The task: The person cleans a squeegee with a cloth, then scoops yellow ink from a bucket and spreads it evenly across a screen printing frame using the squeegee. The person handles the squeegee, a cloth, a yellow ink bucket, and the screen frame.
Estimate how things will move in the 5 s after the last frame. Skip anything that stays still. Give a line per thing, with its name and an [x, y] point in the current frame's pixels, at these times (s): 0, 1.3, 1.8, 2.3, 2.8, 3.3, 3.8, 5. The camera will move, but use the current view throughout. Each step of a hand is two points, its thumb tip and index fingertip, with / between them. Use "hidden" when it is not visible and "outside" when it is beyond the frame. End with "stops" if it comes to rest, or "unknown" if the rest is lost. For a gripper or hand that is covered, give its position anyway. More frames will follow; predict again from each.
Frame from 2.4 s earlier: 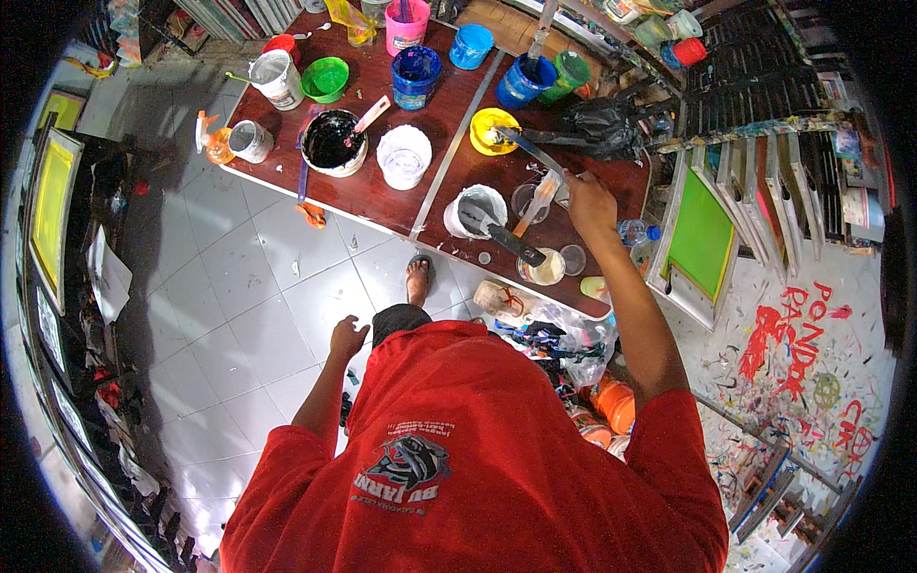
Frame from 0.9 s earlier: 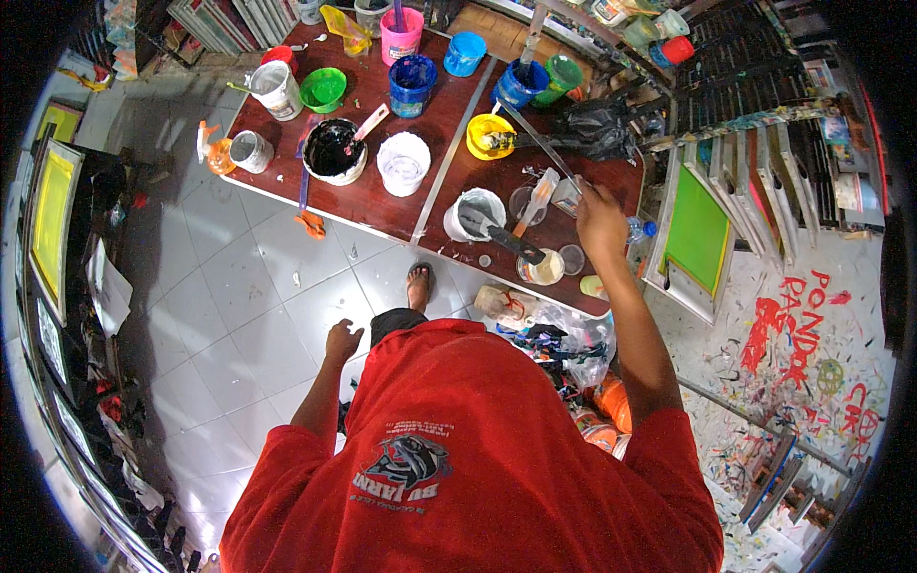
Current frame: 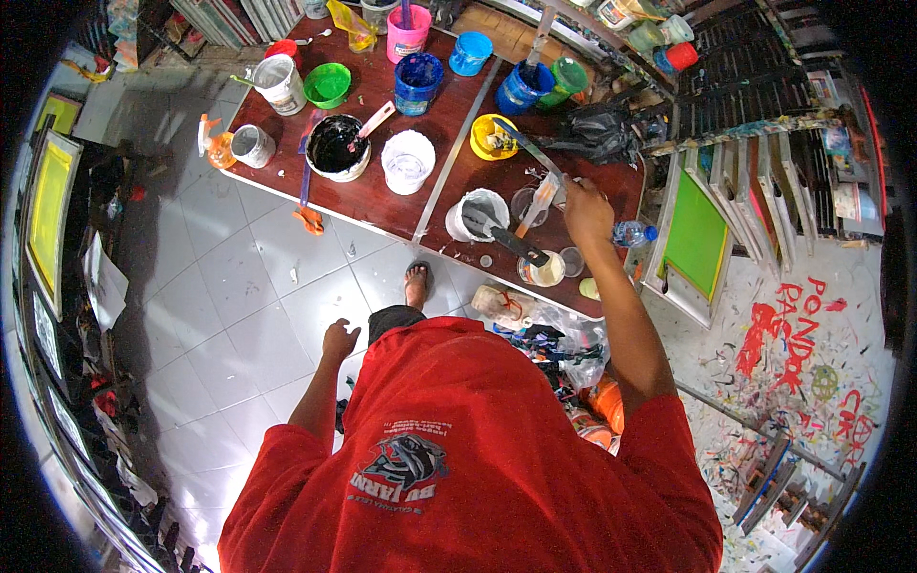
long metal spatula: [534, 150] [543, 178] [559, 189] [560, 200] [548, 203] [562, 311] [553, 321] [549, 267]
left hand: [359, 330]/[346, 323] [360, 326]/[346, 318] [358, 322]/[345, 314] [357, 310]/[344, 300] [347, 307]/[335, 298] [448, 304]/[443, 281] [530, 285]/[521, 246] [348, 364]/[330, 342]
right hand: [574, 193]/[568, 178] [584, 225]/[581, 211] [594, 237]/[593, 220] [586, 251]/[581, 242] [579, 258]/[574, 249] [590, 366]/[592, 353] [581, 377]/[579, 357] [556, 308]/[555, 300]

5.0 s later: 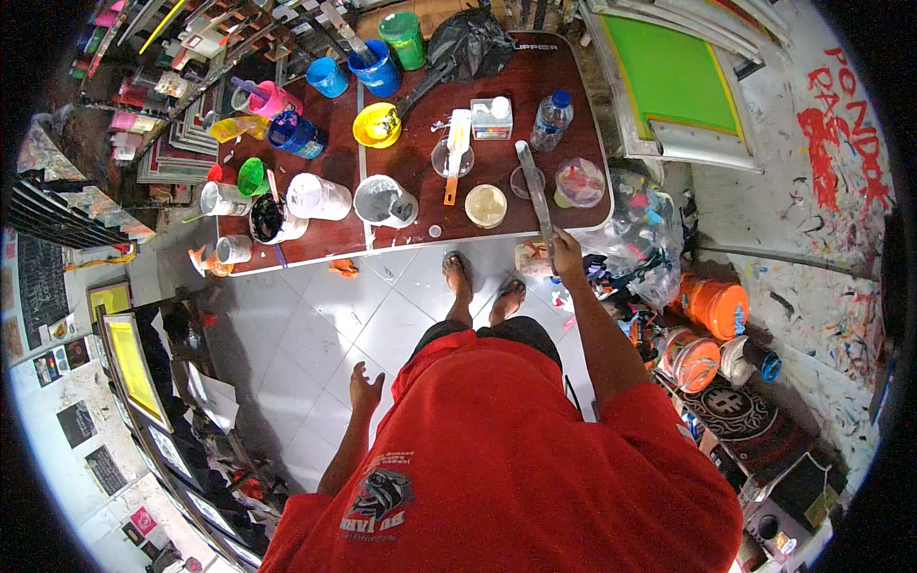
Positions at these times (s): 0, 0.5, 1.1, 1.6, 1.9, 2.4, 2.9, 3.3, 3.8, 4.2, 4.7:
long metal spatula: [537, 198] [532, 185] [556, 193] [556, 193] [556, 193] [556, 193] [556, 193] [556, 193] hidden hidden hidden
yellow ink bucket: [377, 126] [377, 126] [377, 126] [377, 126] [377, 126] [388, 126] [366, 93] [314, 178] [251, 341] [246, 414] [244, 431]
black-handled ink spatula: [424, 89] [424, 89] [424, 89] [424, 89] [424, 89] [428, 78] [400, 26] [349, 61] [243, 398] [271, 484] [266, 491]
left hand: [384, 375]/[363, 361] [390, 367]/[369, 352] [257, 167]/[273, 152] [352, 99]/[366, 121] [361, 108]/[382, 130] [376, 121]/[385, 127] [350, 95]/[381, 100] [291, 172]/[338, 147] [248, 329]/[260, 295] [246, 403]/[242, 380] [245, 424]/[239, 400]
right hand: [553, 236]/[552, 228] [544, 236]/[556, 217] [550, 247]/[570, 226] [451, 144]/[449, 137] [420, 144]/[420, 143] [410, 149]/[412, 140] [409, 121]/[403, 106] [377, 58]/[369, 47] [276, 386]/[260, 387] [314, 489]/[298, 487] [299, 511]/[276, 506]

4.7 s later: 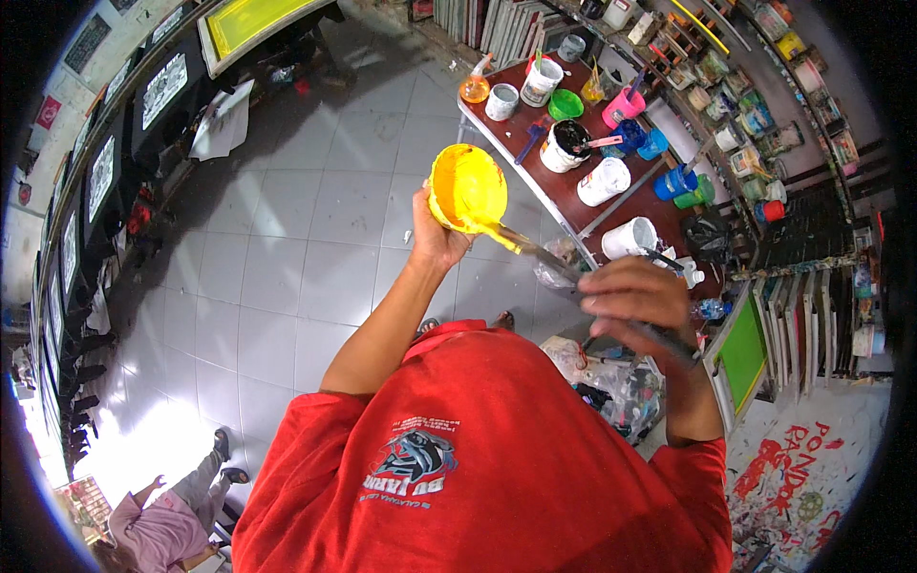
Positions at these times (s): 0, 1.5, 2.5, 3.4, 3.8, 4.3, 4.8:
yellow ink bucket: [467, 189] [464, 240] [432, 237] [393, 198] [394, 167] [343, 164] [266, 129]
black-handled ink spatula: [573, 276] [546, 251] [494, 306] [486, 153] [469, 119] [383, 67] [254, 90]
left hand: [431, 181]/[469, 166] [416, 222]/[461, 210] [391, 215]/[439, 203] [356, 192]/[392, 176] [354, 164]/[394, 154] [315, 162]/[348, 151] [247, 138]/[274, 121]
right hand: [590, 335]/[591, 304] [521, 257]/[514, 246] [490, 315]/[475, 305] [486, 179]/[474, 170] [476, 171]/[462, 166] [398, 108]/[387, 105] [278, 113]/[274, 109]

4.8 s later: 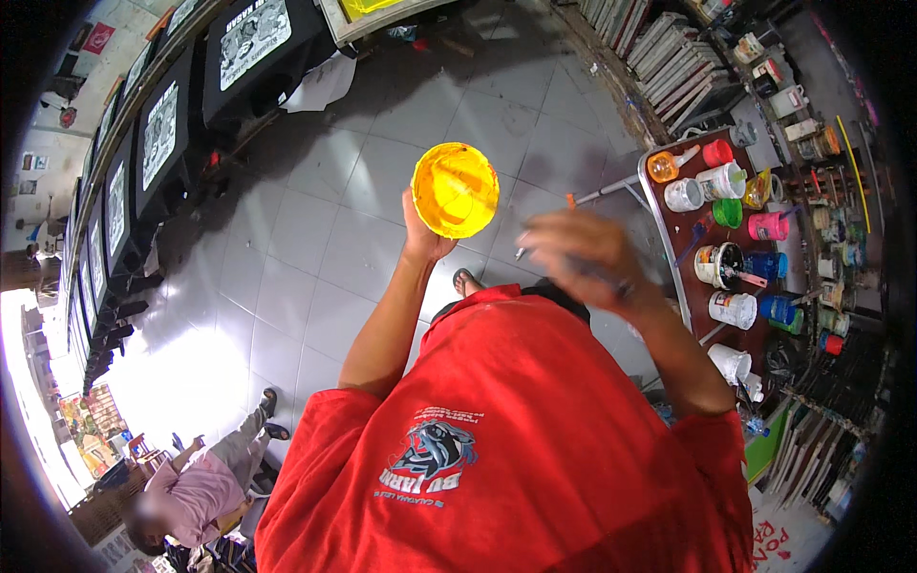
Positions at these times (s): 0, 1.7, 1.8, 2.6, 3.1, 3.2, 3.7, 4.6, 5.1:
yellow ink bucket: [454, 191] [376, 22] [377, 22] [390, 36] [403, 51] [404, 51] [399, 70] stops
black-handled ink spatula: [533, 239] [430, 12] [423, 13] outside outside outside outside [418, 27] outside
left hand: [410, 179]/[453, 163] [344, 28]/[373, 11] [344, 28]/[372, 11] [347, 41]/[378, 24] [362, 49]/[395, 34] [362, 50]/[397, 35] [362, 59]/[402, 49] [369, 64]/[406, 59] [369, 64]/[407, 55]
right hand: [542, 261]/[531, 245] [464, 43]/[437, 23] [460, 47]/[434, 26] outside outside outside outside [437, 34]/[425, 30] [443, 11]/[419, 2]

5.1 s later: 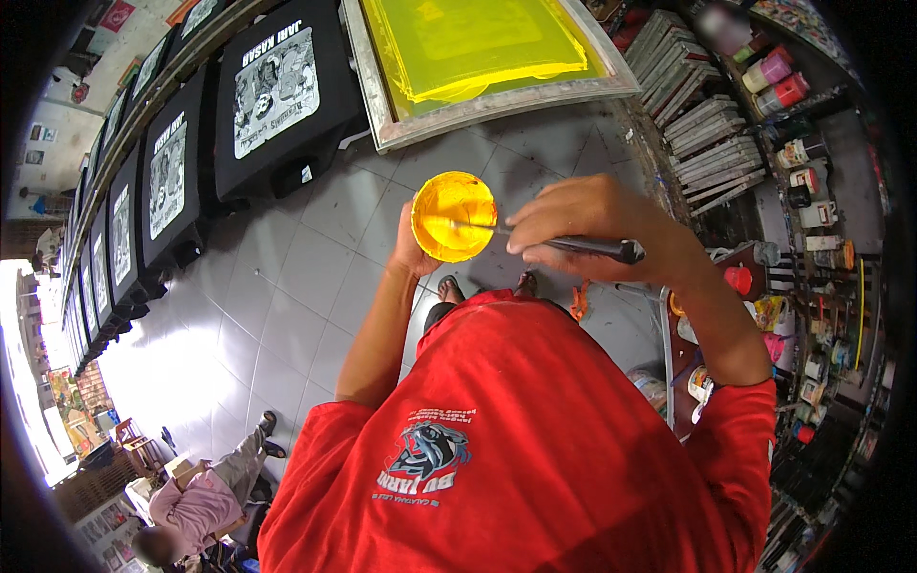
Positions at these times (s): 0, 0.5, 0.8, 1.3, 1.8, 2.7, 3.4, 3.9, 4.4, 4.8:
yellow ink bucket: [454, 216] [455, 221] [451, 224] [415, 189] [423, 186] [438, 215] [464, 210] [463, 214] [453, 216] [470, 217]
black-handled ink spatula: [527, 235] [493, 276] [496, 243] [510, 202] [491, 206] [487, 184] [471, 178] [429, 193] [449, 213] [468, 173]
left hand: [422, 194]/[467, 188] [435, 189]/[477, 195] [426, 190]/[469, 193] [372, 193]/[405, 171] [374, 183]/[408, 162] [392, 202]/[433, 185] [419, 199]/[459, 183] [415, 204]/[453, 185] stops
right hand: [550, 268]/[526, 251] [509, 286]/[489, 278] [522, 265]/[501, 250] [519, 188]/[511, 191] [507, 233]/[497, 216] [469, 183]/[465, 168] [475, 112]/[501, 170] [425, 140]/[448, 189] [479, 117]/[488, 178] [503, 103]/[499, 167]

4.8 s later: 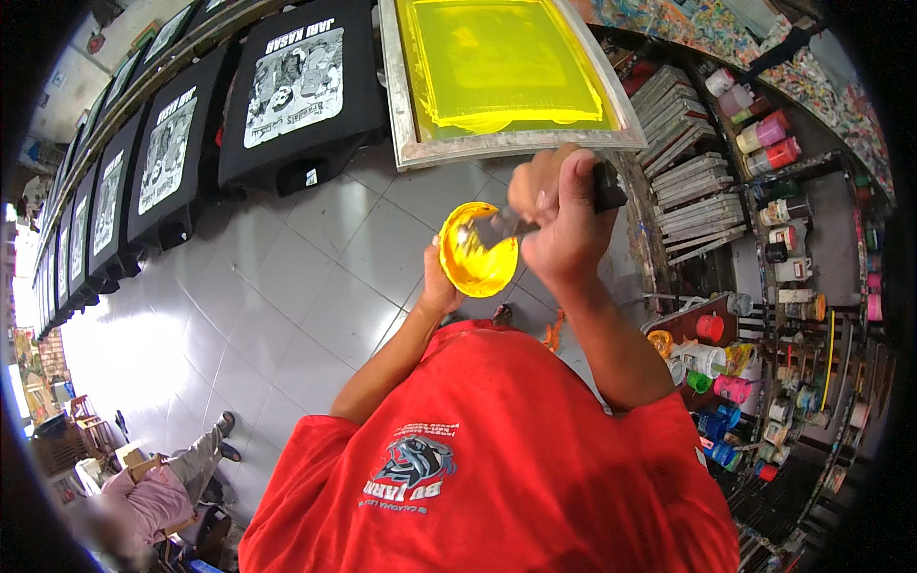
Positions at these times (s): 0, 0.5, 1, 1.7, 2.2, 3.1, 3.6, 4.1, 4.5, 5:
yellow ink bucket: [479, 249] [468, 253] [458, 241] [454, 237] [421, 211] [478, 117] [453, 80] [423, 36] [437, 25] [434, 24]
black-handled ink spatula: [530, 216] [528, 244] [527, 249] [495, 247] [488, 256] [596, 113] [545, 72] [520, 34] [507, 62] [519, 42]
left hand: [428, 233]/[466, 220] [427, 238]/[460, 225] [417, 227]/[457, 214] [416, 212]/[462, 207] [380, 192]/[425, 179] [443, 96]/[485, 96] [410, 68]/[443, 63] [380, 23]/[415, 19] [397, 19]/[425, 12] [405, 24]/[431, 13]
right hand: [578, 162]/[554, 214] [596, 173]/[569, 223] [613, 185]/[570, 229] [566, 296]/[526, 291] [518, 280]/[519, 248] [635, 159]/[627, 130] [599, 99]/[579, 79] [562, 48]/[550, 38] [546, 76]/[533, 83] [556, 56]/[544, 62]

